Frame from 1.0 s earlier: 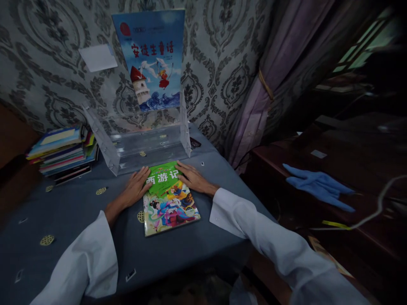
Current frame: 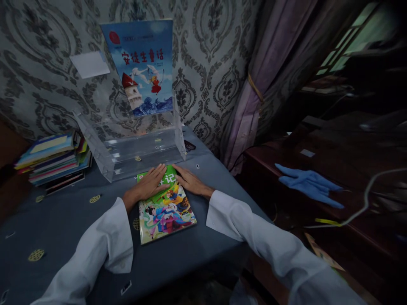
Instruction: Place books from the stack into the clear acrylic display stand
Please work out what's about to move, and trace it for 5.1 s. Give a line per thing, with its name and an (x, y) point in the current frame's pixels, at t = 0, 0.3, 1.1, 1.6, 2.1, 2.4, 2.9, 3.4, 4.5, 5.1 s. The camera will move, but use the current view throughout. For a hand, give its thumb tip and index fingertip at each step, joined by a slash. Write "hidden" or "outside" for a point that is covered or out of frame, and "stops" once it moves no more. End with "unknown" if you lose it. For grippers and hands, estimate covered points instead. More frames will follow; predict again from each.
green Journey to the West book: (163, 203) (163, 203) (163, 203) (163, 203) (163, 203) (163, 203) (163, 203) (163, 203) (164, 202) (156, 210)
left hand: (169, 186)/(168, 168) (172, 183)/(172, 167) (177, 193)/(181, 178) (181, 208)/(187, 191) (186, 238)/(197, 217) (185, 235)/(198, 221) (186, 234)/(192, 220) (171, 216)/(179, 206) (157, 206)/(155, 190) (145, 208)/(147, 192)
right hand: (174, 176)/(170, 164) (175, 171)/(172, 162) (175, 170)/(170, 164) (175, 170)/(169, 165) (175, 171)/(169, 165) (174, 172)/(169, 166) (171, 189)/(167, 177) (176, 198)/(169, 187) (167, 179)/(165, 169) (179, 177)/(174, 175)

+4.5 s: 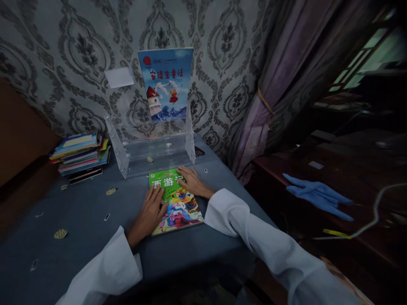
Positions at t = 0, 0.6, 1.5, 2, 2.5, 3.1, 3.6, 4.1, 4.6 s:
green Journey to the West book: (173, 200) (166, 206) (161, 205) (161, 205) (161, 206) (162, 206) (164, 201) (167, 196) (166, 194)
left hand: (166, 203)/(165, 189) (155, 204)/(157, 190) (186, 198)/(182, 194) (186, 196)/(183, 195) (187, 197)/(184, 192) (181, 206)/(182, 195) (162, 204)/(160, 192) (162, 198)/(161, 188) (163, 197)/(162, 187)
right hand: (177, 180)/(175, 171) (189, 179)/(183, 176) (196, 172)/(189, 173) (197, 171)/(189, 173) (198, 172)/(190, 174) (194, 181)/(190, 185) (183, 176)/(177, 173) (179, 172)/(173, 168) (183, 186)/(176, 183)

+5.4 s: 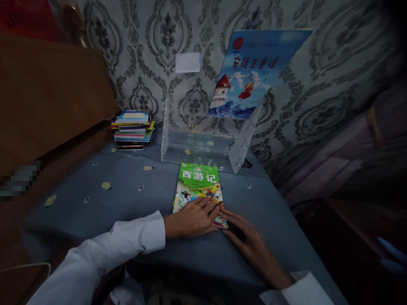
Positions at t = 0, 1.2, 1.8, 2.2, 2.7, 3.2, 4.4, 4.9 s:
left hand: (219, 229)/(220, 205) (218, 228)/(218, 208) (215, 226)/(218, 210) (214, 228)/(216, 213) (214, 228)/(217, 212) (214, 227)/(220, 212) (191, 181)/(186, 170) (192, 180)/(186, 171)
right hand: (224, 228)/(216, 213) (226, 219)/(216, 216) (220, 225)/(215, 213) (219, 228)/(215, 215) (220, 205)/(213, 204) (207, 177)/(204, 170) (208, 212)/(206, 191) (207, 211)/(205, 192)

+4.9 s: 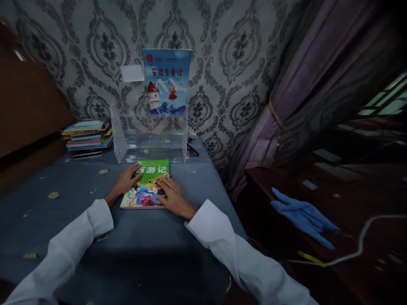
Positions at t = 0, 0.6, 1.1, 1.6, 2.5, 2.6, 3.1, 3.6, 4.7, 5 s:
left hand: (142, 172)/(141, 167) (141, 172)/(142, 167) (141, 173)/(142, 167) (142, 174)/(143, 166) (155, 168)/(157, 163) (158, 169)/(161, 163) (165, 169)/(170, 163) (165, 172)/(171, 166) (160, 206)/(174, 200) (158, 205)/(173, 200)
right hand: (154, 195)/(155, 180) (154, 195)/(154, 181) (157, 194)/(157, 181) (163, 171)/(163, 163) (170, 167)/(165, 160) (170, 167)/(165, 160) (171, 165)/(166, 158) (172, 165)/(166, 160) (150, 174)/(147, 166) (162, 169)/(161, 162)

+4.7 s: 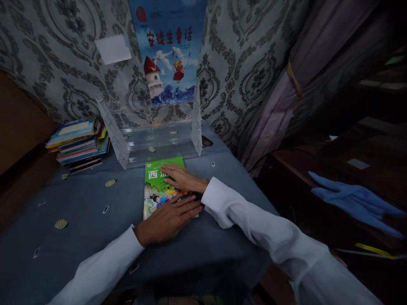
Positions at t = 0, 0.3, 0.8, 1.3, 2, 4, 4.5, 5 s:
green Journey to the West book: (169, 187) (169, 187) (169, 187) (169, 187) (167, 192) (174, 177) stops
left hand: (189, 220)/(203, 210) (186, 218)/(203, 210) (190, 220)/(197, 207) (154, 182)/(150, 170) unknown
right hand: (164, 179)/(159, 171) (177, 171)/(172, 162) (182, 186)/(177, 173) (178, 214)/(179, 181) (178, 209)/(180, 179) (201, 165)/(191, 163) (197, 165)/(190, 167) (198, 169)/(191, 168)

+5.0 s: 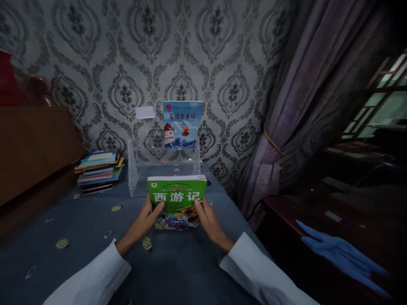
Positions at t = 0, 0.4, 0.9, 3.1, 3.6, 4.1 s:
green Journey to the West book: (177, 204) (177, 204) (176, 206) (183, 134) (183, 141) (183, 141)
left hand: (165, 201)/(161, 189) (163, 198)/(162, 188) (161, 194)/(161, 192) (175, 128)/(172, 128) (172, 138)/(166, 133) (167, 136)/(166, 132)
right hand: (197, 200)/(191, 200) (196, 199)/(191, 198) (197, 198)/(191, 193) (199, 130)/(196, 131) (199, 141)/(197, 140) (199, 141)/(197, 139)

